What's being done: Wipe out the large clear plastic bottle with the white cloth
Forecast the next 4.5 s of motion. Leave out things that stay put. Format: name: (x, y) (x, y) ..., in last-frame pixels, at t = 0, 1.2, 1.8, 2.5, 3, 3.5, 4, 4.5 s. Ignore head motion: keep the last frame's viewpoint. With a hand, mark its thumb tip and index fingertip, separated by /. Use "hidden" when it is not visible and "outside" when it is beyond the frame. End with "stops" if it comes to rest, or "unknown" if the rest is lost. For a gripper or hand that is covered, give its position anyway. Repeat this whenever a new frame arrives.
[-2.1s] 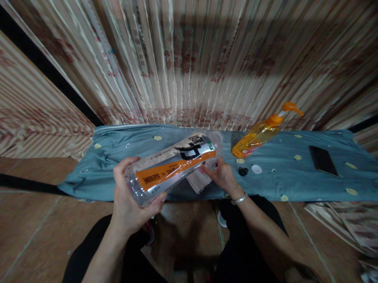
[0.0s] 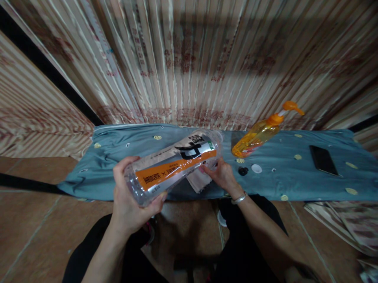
left hand: (165, 188)/(140, 160) (163, 189)/(138, 161) (163, 190)/(138, 162) (163, 191)/(137, 163) (163, 191)/(137, 162) (162, 191)/(136, 163) (161, 191)/(136, 163) (167, 199)/(133, 156)
right hand: (202, 166)/(210, 158) (202, 166)/(211, 158) (202, 167)/(216, 152) (202, 168)/(216, 151) (217, 165)/(227, 146) (187, 194)/(187, 182) (187, 165)/(178, 164) (187, 162)/(179, 164)

